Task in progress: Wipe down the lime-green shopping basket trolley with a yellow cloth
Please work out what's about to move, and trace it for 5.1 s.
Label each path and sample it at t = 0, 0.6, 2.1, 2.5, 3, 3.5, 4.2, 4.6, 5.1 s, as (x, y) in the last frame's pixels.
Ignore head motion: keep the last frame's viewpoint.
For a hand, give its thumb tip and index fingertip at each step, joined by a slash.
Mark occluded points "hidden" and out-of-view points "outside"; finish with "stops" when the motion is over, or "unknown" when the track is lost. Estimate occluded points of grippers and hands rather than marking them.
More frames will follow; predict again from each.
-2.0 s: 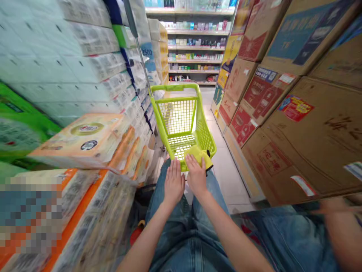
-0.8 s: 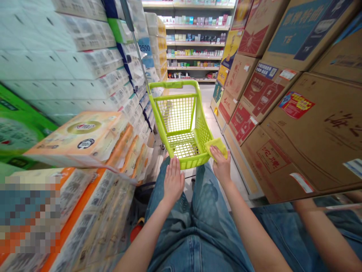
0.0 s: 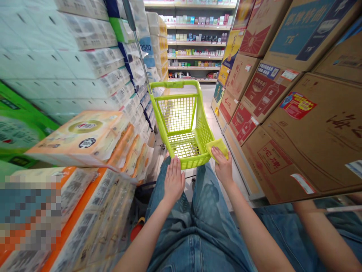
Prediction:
yellow cloth: (217, 149) (199, 155) (192, 157) (215, 149) (197, 155) (206, 154) (214, 148) (192, 156) (216, 149)
right hand: (216, 162)/(208, 150) (196, 169)/(186, 157) (186, 171)/(177, 159) (217, 163)/(208, 150) (195, 170)/(184, 158) (201, 168)/(193, 154) (217, 162)/(207, 151) (185, 171)/(177, 158) (215, 162)/(207, 149)

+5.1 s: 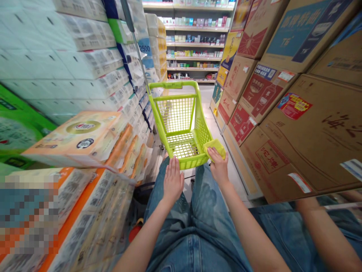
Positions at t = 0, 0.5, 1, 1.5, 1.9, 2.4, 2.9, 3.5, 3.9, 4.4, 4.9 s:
yellow cloth: (214, 149) (198, 154) (200, 155) (213, 149) (191, 155) (216, 148) (193, 156) (199, 155) (208, 150) (191, 155) (215, 148)
right hand: (214, 162)/(206, 149) (196, 168)/(186, 156) (193, 167)/(186, 154) (214, 162)/(204, 150) (184, 168)/(177, 156) (217, 161)/(208, 149) (189, 169)/(179, 158) (193, 168)/(185, 154) (209, 165)/(198, 152) (185, 169)/(177, 157) (215, 161)/(206, 149)

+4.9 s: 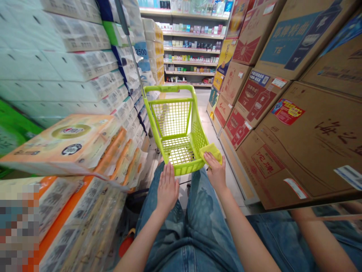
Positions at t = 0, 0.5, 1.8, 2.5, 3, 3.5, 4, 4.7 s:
yellow cloth: (211, 153) (190, 160) (205, 157) (211, 154) (193, 160) (189, 161) (210, 154) (211, 151)
right hand: (211, 167)/(202, 155) (187, 175)/(176, 164) (200, 169)/(191, 156) (210, 167)/(202, 153) (190, 174)/(179, 163) (181, 173)/(173, 161) (210, 167)/(202, 155) (210, 161)/(201, 157)

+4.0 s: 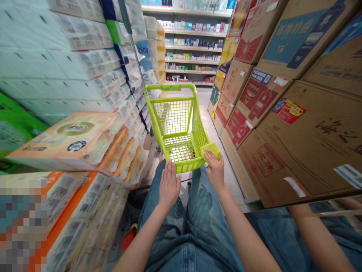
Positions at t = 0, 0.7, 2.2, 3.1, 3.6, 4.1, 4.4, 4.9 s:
lime-green shopping basket trolley: (178, 128) (178, 128) (189, 121) (195, 133) (192, 135) (189, 136) (188, 136) (191, 128)
yellow cloth: (211, 152) (211, 149) (196, 140) (201, 141) (207, 143) (199, 143) (198, 143) (199, 134)
left hand: (178, 176)/(174, 163) (177, 176)/(174, 163) (168, 140)/(161, 133) (155, 144)/(148, 134) (167, 172)/(166, 158) (158, 171)/(157, 156) (160, 171)/(156, 156) (164, 158)/(158, 143)
right hand: (211, 165)/(203, 153) (211, 159)/(202, 155) (186, 146)/(183, 139) (199, 153)/(190, 145) (197, 153)/(191, 143) (189, 152)/(184, 143) (189, 152)/(184, 143) (188, 142)/(184, 133)

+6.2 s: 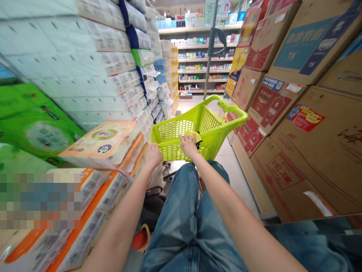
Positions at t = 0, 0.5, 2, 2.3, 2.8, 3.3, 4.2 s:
lime-green shopping basket trolley: (192, 132) (184, 138) (180, 136) stops
yellow cloth: (192, 138) (191, 144) (169, 150) (197, 141) (180, 146) (168, 152) (170, 150)
left hand: (159, 153)/(156, 144) (156, 165)/(154, 157) (159, 172)/(156, 157) stops
right hand: (182, 144)/(179, 136) (181, 152)/(176, 143) (166, 161)/(158, 152) (192, 151)/(186, 140) (179, 157)/(172, 147) (160, 162)/(155, 153) (163, 160)/(157, 151)

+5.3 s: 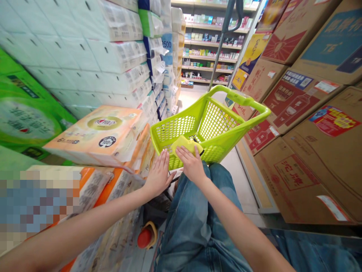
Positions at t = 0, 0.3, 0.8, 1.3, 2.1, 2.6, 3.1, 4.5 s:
yellow cloth: (187, 147) (216, 137) (183, 148) (195, 145) (197, 144) (209, 140) (183, 149) (214, 140)
right hand: (184, 160)/(175, 150) (210, 150)/(203, 138) (179, 162)/(170, 152) (188, 158)/(180, 146) (189, 157)/(182, 145) (206, 151)/(197, 140) (174, 163)/(168, 152) (209, 151)/(202, 139)

